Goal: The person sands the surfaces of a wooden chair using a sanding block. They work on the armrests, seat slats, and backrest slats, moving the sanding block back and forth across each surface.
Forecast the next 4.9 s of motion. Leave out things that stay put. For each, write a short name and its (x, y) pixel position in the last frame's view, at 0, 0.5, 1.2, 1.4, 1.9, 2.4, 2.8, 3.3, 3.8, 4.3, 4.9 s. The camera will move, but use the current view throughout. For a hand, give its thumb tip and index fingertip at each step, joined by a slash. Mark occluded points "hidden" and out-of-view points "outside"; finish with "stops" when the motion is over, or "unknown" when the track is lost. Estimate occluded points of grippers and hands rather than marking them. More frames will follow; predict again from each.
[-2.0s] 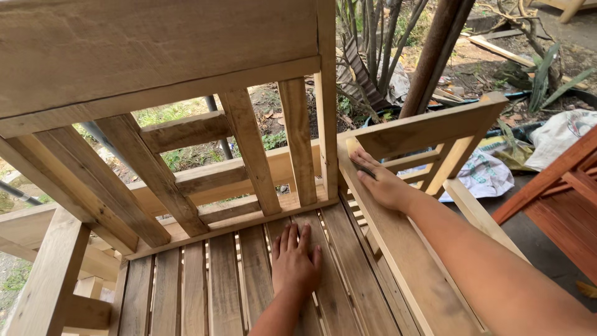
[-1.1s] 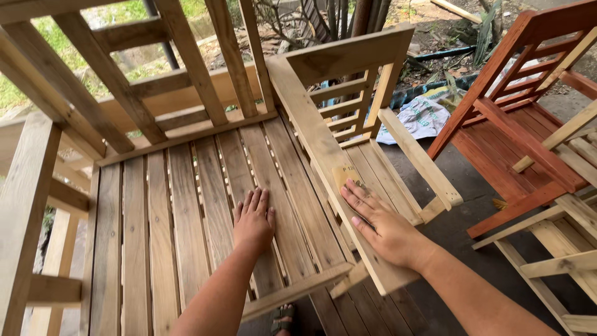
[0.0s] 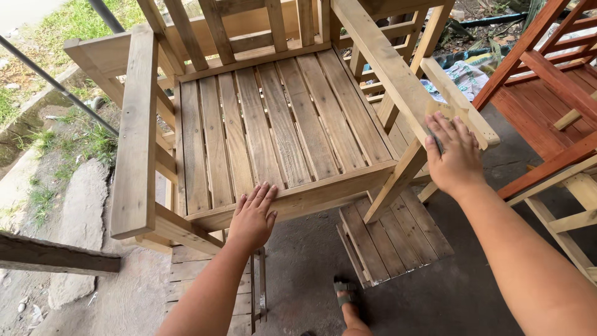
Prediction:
folded black and tan sandpaper: (442, 121) (451, 150) (448, 158) (425, 163) (436, 158) (313, 124) (266, 98) outside outside outside outside
left hand: (276, 211)/(275, 184) (275, 211)/(270, 185) (276, 213)/(270, 185) (276, 215)/(269, 188) (281, 210)/(270, 183) (274, 143)/(297, 153) (266, 84)/(264, 83) outside outside outside outside
right hand: (429, 140)/(430, 117) (471, 155)/(452, 138) (465, 147)/(456, 139) (454, 152)/(471, 150) (439, 145)/(468, 140) (337, 133)/(323, 136) (276, 101)/(271, 111) (281, 16)/(289, 3) outside outside outside

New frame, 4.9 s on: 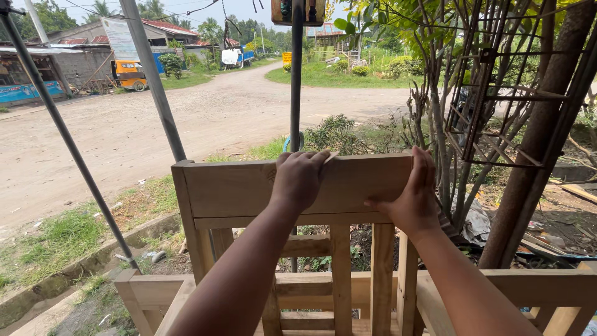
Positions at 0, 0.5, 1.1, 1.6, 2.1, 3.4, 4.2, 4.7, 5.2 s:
folded black and tan sandpaper: (298, 166) (381, 159) (183, 150) (177, 166) (176, 177) (201, 261) (203, 261) (208, 227) (208, 224)
left hand: (325, 164)/(327, 155) (404, 176)/(412, 149) (182, 156)/(183, 139) (180, 178)/(196, 177) (179, 190)/(198, 188) (204, 269)/(217, 251) (209, 270)/(224, 260) (213, 245)/(225, 233) (213, 240)/(224, 231)
right hand: (365, 203)/(417, 150) (385, 202)/(410, 170) (310, 243)/(335, 187) (308, 257)/(328, 203) (313, 270)/(324, 229) (297, 265)/(294, 228) (300, 270)/(301, 226) (304, 270)/(307, 224) (305, 269)/(306, 225)

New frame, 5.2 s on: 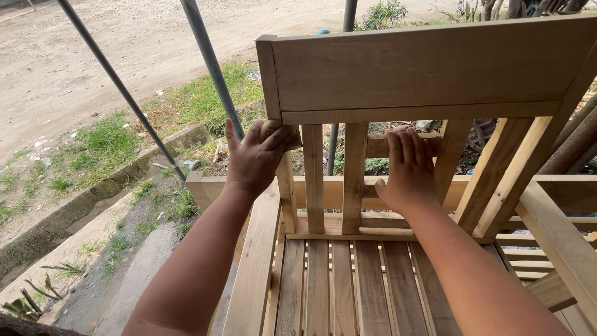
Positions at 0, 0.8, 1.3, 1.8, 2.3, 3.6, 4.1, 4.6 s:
folded black and tan sandpaper: (277, 133) (320, 216) (299, 176) (304, 194) (304, 188) (303, 191) (303, 187) (305, 198)
left hand: (284, 151)/(294, 142) (280, 199)/(291, 201) (271, 214)/(257, 199) stops
right hand: (381, 179)/(389, 133) (332, 234)/(321, 224) (297, 207)/(300, 171) (296, 206)/(300, 180) (304, 197)/(298, 196) (300, 191)/(297, 180) (300, 193)/(298, 182) (301, 196)/(298, 190)

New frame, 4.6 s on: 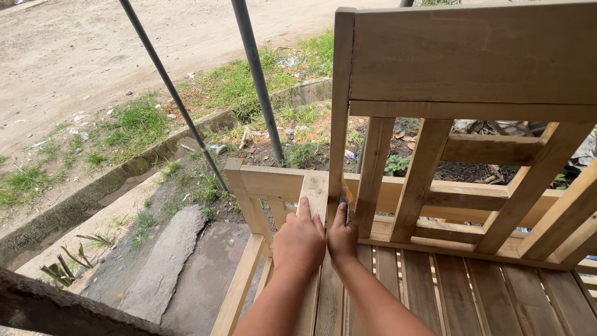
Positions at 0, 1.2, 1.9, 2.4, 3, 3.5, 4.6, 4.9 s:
folded black and tan sandpaper: (346, 199) (350, 143) (348, 185) (346, 196) (345, 186) (347, 195) (343, 212) (342, 214)
right hand: (343, 197)/(338, 190) (345, 140)/(342, 132) (344, 180)/(344, 167) (344, 195)/(337, 193) (342, 186)/(343, 173) (345, 202)/(342, 192) (340, 205)/(340, 191) (339, 212)/(340, 198)

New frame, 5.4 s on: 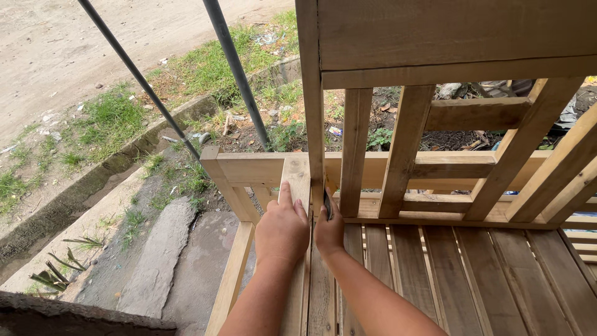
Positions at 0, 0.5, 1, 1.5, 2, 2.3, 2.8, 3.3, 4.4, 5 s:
folded black and tan sandpaper: (327, 196) (331, 162) (331, 171) (328, 194) (328, 178) (327, 182) (328, 169) (330, 177) (326, 108) (328, 137)
right hand: (322, 196)/(325, 177) (327, 180)/(325, 170) (326, 180)/(326, 165) (326, 194)/(322, 192) (323, 193)/(323, 182) (323, 193)/(322, 182) (322, 192)/(324, 173) (323, 182)/(324, 167) (320, 125)/(323, 109) (324, 145)/(322, 128)

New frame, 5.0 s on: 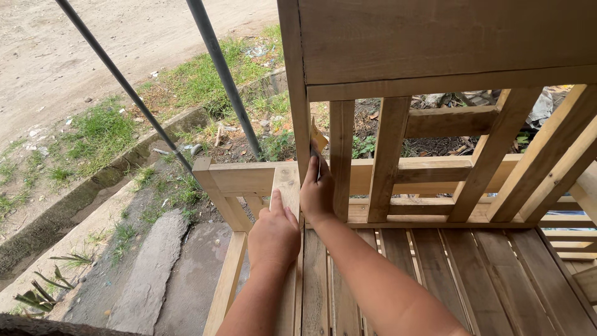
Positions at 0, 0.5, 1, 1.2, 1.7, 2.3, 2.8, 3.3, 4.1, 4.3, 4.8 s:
folded black and tan sandpaper: (317, 147) (317, 156) (317, 180) (318, 177) (313, 207) (317, 188) (317, 207) (316, 175) (342, 264) (382, 284) (368, 290)
left hand: (287, 209)/(274, 190) (286, 209)/(273, 190) (285, 210)/(273, 190) (286, 209)/(272, 189) (285, 210)/(272, 190) (286, 210)/(272, 191) (284, 210)/(272, 190) (285, 209)/(271, 190) (330, 219)/(314, 190) (371, 301)/(363, 286) (369, 290)/(369, 267)
right hand: (314, 155)/(312, 138) (313, 166)/(313, 151) (313, 181)/(313, 167) (314, 186)/(314, 173) (314, 196)/(314, 181) (317, 197)/(312, 200) (313, 201)/(313, 192) (312, 203)/(316, 183) (353, 260)/(354, 253) (389, 270)/(389, 262) (382, 261)/(381, 247)

